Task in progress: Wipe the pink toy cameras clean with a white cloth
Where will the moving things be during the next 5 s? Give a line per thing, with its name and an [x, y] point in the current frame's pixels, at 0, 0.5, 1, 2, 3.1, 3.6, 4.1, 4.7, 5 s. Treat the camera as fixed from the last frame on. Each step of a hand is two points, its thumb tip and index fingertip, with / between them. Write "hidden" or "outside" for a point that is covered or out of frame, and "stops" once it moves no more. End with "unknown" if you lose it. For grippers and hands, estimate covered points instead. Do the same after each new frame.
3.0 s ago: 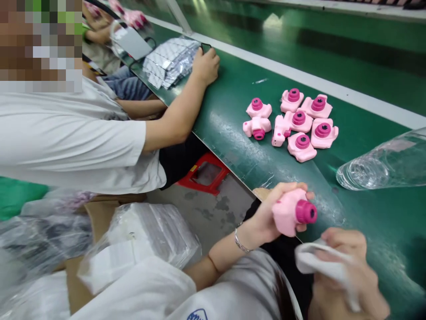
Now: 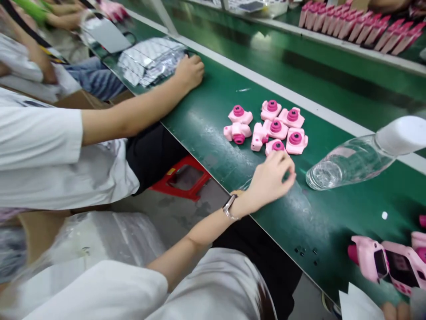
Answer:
white cloth: hidden [337, 247] [295, 239] [322, 231] [314, 249] [281, 212] [313, 219] [316, 227] [333, 238]
pink toy camera: [276, 149] [284, 193] [272, 210] [280, 212] [289, 194] [298, 199] [291, 201] [288, 204] [281, 203]
left hand: [297, 177]/[297, 168] [287, 221]/[293, 176] [264, 213]/[299, 199] [267, 204]/[297, 202] [263, 174]/[298, 180] [277, 176]/[296, 200] [272, 180]/[295, 188] [272, 177]/[295, 187] [277, 179]/[297, 191]

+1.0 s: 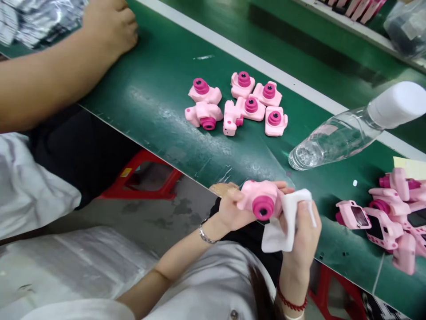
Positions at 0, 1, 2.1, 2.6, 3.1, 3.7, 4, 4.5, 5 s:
white cloth: [286, 222] [311, 210] [304, 227] [270, 201] [302, 200] [305, 207] [321, 214] [307, 202] [314, 207]
pink toy camera: [260, 200] [269, 201] [275, 179] [285, 183] [279, 188] [277, 192] [268, 191] [272, 195] [277, 207]
left hand: [252, 206]/[286, 182] [254, 195]/[284, 187] [244, 161]/[284, 164] [260, 161]/[284, 185] [256, 169]/[282, 172] [256, 165]/[282, 172] [261, 166]/[284, 176] [265, 170]/[285, 181] [276, 224]/[288, 169]
right hand: [301, 197]/[291, 204] [320, 199]/[311, 199] [309, 218]/[307, 215] [272, 197]/[267, 191] [302, 188]/[298, 190] [307, 194]/[302, 195] [331, 200]/[320, 202] [314, 189]/[305, 190] [318, 188]/[301, 195]

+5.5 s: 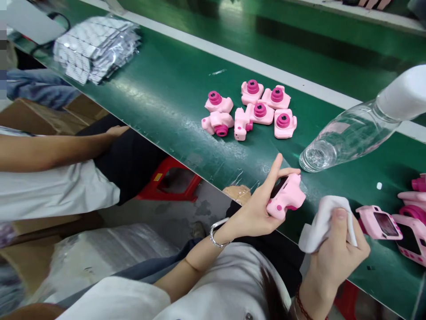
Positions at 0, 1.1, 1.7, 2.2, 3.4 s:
white cloth: [326, 222] [318, 197] [276, 204] [298, 208] [282, 202]
pink toy camera: [286, 196] [291, 208] [285, 191] [281, 206] [276, 200]
left hand: [287, 211]/[281, 150] [309, 240]/[301, 185] [288, 207]/[292, 188] [295, 220]/[294, 193] [289, 208]/[294, 189]
right hand: [333, 209]/[323, 208] [317, 190]/[316, 187] [275, 196]/[271, 192] [296, 196]/[294, 198] [281, 192]/[279, 192]

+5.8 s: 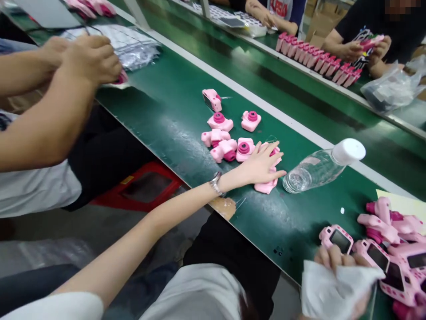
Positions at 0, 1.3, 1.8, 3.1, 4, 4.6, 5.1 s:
white cloth: hidden [295, 231] [298, 250] [289, 249] [299, 218] [292, 213] [310, 243]
pink toy camera: [266, 182] [262, 219] [260, 221] [265, 199] [264, 200] [261, 215] [267, 227]
pink toy camera: [272, 153] [265, 172] stops
left hand: [281, 173]/[281, 158] [262, 216]/[275, 205] [257, 210]/[278, 204] [246, 176]/[277, 180] [256, 182]/[279, 197] [262, 194]/[269, 206] [270, 236]/[287, 208]

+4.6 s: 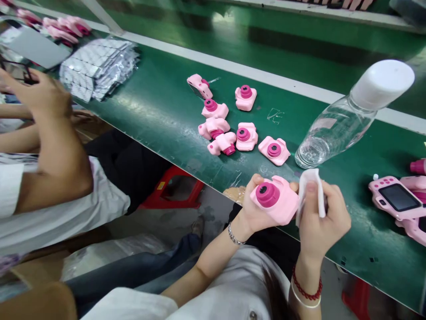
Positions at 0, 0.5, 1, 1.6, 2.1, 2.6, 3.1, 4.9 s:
white cloth: [310, 192] [337, 222] [312, 223] [332, 221] [331, 212] [329, 212] [308, 203] [307, 255]
pink toy camera: [275, 198] [285, 210] [288, 209] [293, 215] [293, 222] [291, 222] [288, 206] [270, 209]
left hand: [269, 176]/[282, 187] [285, 222]/[304, 187] [290, 225]/[308, 172] [300, 242]/[308, 169] [295, 248]/[309, 187] [298, 265]/[283, 194] [301, 226]/[302, 164] [260, 188]/[275, 192]
right hand: [310, 187]/[303, 187] [357, 194]/[344, 211] [306, 210]/[302, 220] [324, 206]/[318, 207] [319, 196]/[308, 197] [326, 186]/[319, 196] [304, 200]/[295, 197] [281, 244]/[278, 240]

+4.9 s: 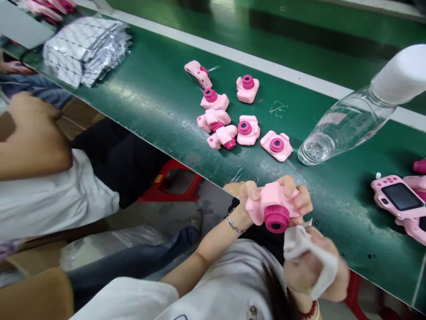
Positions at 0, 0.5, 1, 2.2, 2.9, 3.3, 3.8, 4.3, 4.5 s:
white cloth: [310, 253] [301, 241] [293, 230] [313, 191] [332, 189] [331, 227] [343, 215] [336, 219] [333, 221]
pink toy camera: [273, 206] [269, 219] [291, 195] [293, 210] [306, 212] [309, 212] [324, 208] [396, 222] [396, 222]
pink toy camera: [276, 145] [276, 145] [276, 145] [276, 145] [276, 145] [276, 145] [276, 145] [286, 162] [290, 186]
left hand: [263, 184]/[278, 188] [265, 204]/[276, 209] [285, 173]/[288, 176] [297, 219]/[305, 197] [309, 229]/[309, 195] [310, 234]/[309, 187] [310, 221]/[306, 177] [288, 178]/[289, 140] [297, 206]/[290, 159]

